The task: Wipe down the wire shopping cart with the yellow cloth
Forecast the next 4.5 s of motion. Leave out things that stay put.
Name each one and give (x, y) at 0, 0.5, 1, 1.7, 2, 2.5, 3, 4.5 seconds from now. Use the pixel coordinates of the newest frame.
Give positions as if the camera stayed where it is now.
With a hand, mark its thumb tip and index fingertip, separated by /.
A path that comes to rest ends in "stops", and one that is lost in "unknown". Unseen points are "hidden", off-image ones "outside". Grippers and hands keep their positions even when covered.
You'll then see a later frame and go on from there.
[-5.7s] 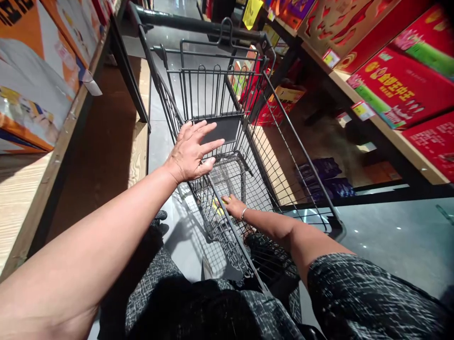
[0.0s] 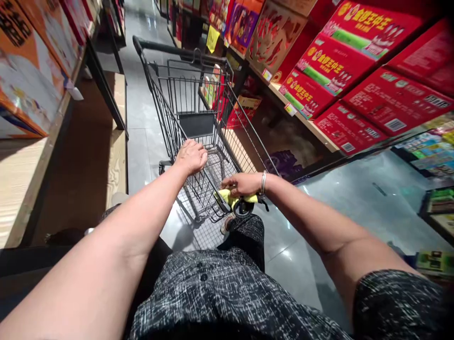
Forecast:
wire shopping cart: (209, 137) (215, 137) (207, 142) (207, 153) (216, 159) (216, 159) (214, 158) (222, 152)
yellow cloth: (231, 197) (239, 187) (269, 175) (251, 137) (118, 175) (70, 170) (140, 168) (152, 173)
left hand: (208, 155)/(207, 156) (223, 161)/(216, 163) (249, 185)/(243, 168) (80, 123)/(87, 114) (4, 96)/(100, 127) outside/(97, 124) outside/(101, 129) (129, 156)/(134, 139)
right hand: (232, 199)/(222, 194) (243, 201)/(236, 186) (275, 185)/(269, 175) (256, 151)/(251, 136) (145, 173)/(109, 157) (79, 179)/(29, 182) (151, 186)/(128, 184) (160, 174)/(147, 163)

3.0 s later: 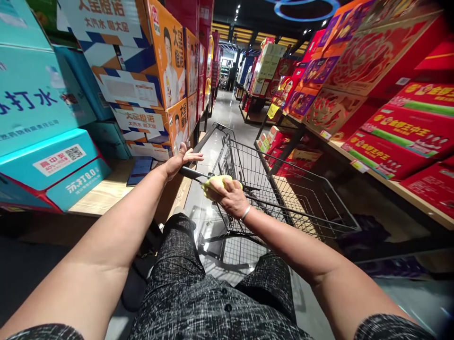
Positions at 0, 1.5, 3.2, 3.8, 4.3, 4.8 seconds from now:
wire shopping cart: (266, 189) (272, 188) (273, 189) (275, 189) (267, 184) (262, 180)
yellow cloth: (215, 185) (220, 190) hidden (244, 194) (245, 225) (246, 193)
left hand: (183, 141)/(206, 161) (214, 177)/(217, 168) (215, 176)/(220, 170) (223, 185)/(234, 174) (228, 197)/(239, 180) (226, 184)/(230, 170)
right hand: (217, 199)/(206, 193) (224, 192)/(219, 183) unknown

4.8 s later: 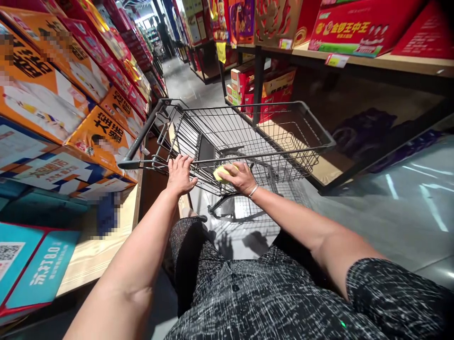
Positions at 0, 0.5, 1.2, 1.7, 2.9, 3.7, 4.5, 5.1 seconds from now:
wire shopping cart: (231, 149) (227, 146) (219, 139) (221, 140) (221, 140) (216, 140) (208, 143) (204, 142)
yellow cloth: (222, 173) (244, 177) (235, 162) (252, 172) (281, 154) (264, 184) (272, 177) (256, 168)
left hand: (196, 177)/(193, 160) (214, 172)/(217, 151) (209, 164)/(212, 146) (207, 164)/(211, 148) (208, 166)/(212, 151) (230, 161)/(237, 146) (215, 164)/(224, 152) (214, 164)/(223, 154)
right hand: (227, 178)/(219, 174) (241, 184)/(237, 183) (238, 166)/(232, 161) (250, 179)/(246, 178) (290, 160)/(277, 149) (262, 188)/(257, 186) (272, 182)/(263, 180) (263, 177)/(249, 169)

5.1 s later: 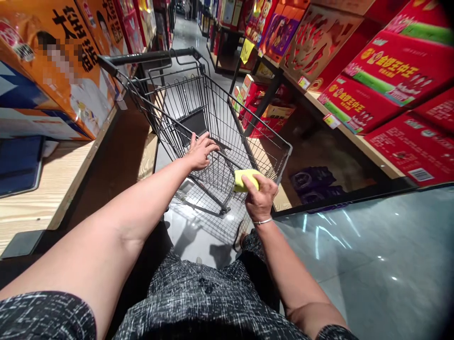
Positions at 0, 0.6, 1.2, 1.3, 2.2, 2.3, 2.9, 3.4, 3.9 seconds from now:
yellow cloth: (246, 180) (267, 179) (255, 180) (252, 179) (234, 212) (236, 212) (261, 179) (265, 174) (255, 177)
left hand: (206, 159)/(219, 151) (208, 161)/(219, 152) (207, 161)/(215, 145) (206, 160)/(214, 144) (217, 177)/(231, 169) (217, 177)/(230, 169) (218, 177)/(230, 170) (220, 178)/(231, 169) (220, 172)/(224, 167)
right hand: (248, 191)/(239, 178) (278, 188)/(268, 175) (265, 188)/(256, 174) (261, 188)/(253, 173) (237, 218)/(230, 212) (243, 216)/(234, 208) (271, 185)/(261, 174) (274, 176)/(265, 170) (263, 184)/(255, 173)

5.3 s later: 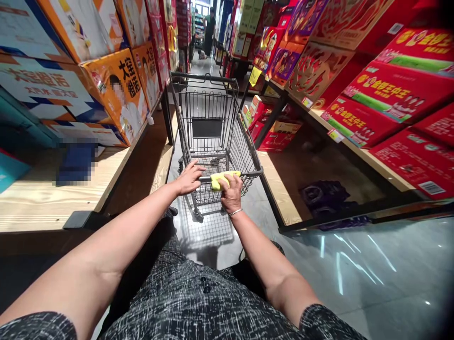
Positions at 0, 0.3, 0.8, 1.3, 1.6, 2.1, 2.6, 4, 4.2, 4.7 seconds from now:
wire shopping cart: (211, 140) (208, 138) (205, 140) (202, 134) (202, 135) (202, 134) (201, 134) (215, 139) stops
yellow cloth: (223, 180) (216, 175) (219, 176) (205, 204) (214, 177) (214, 196) (228, 175) (219, 200) (219, 204) (228, 174)
left hand: (199, 183)/(202, 181) (187, 183)/(191, 179) (185, 182)/(197, 173) (179, 180)/(188, 173) (177, 177)/(182, 171) (185, 181)/(194, 169) (183, 179)/(190, 169) (193, 178)/(203, 170) (193, 176)/(201, 170) (202, 180)/(210, 169)
right hand: (226, 189)/(217, 179) (225, 176)/(218, 171) (223, 183)/(215, 175) (209, 205)/(203, 204) (218, 183)/(211, 175) (215, 201)/(210, 199) (233, 180)/(226, 172) (221, 204)/(216, 203) (222, 208)/(216, 207) (237, 183)/(229, 171)

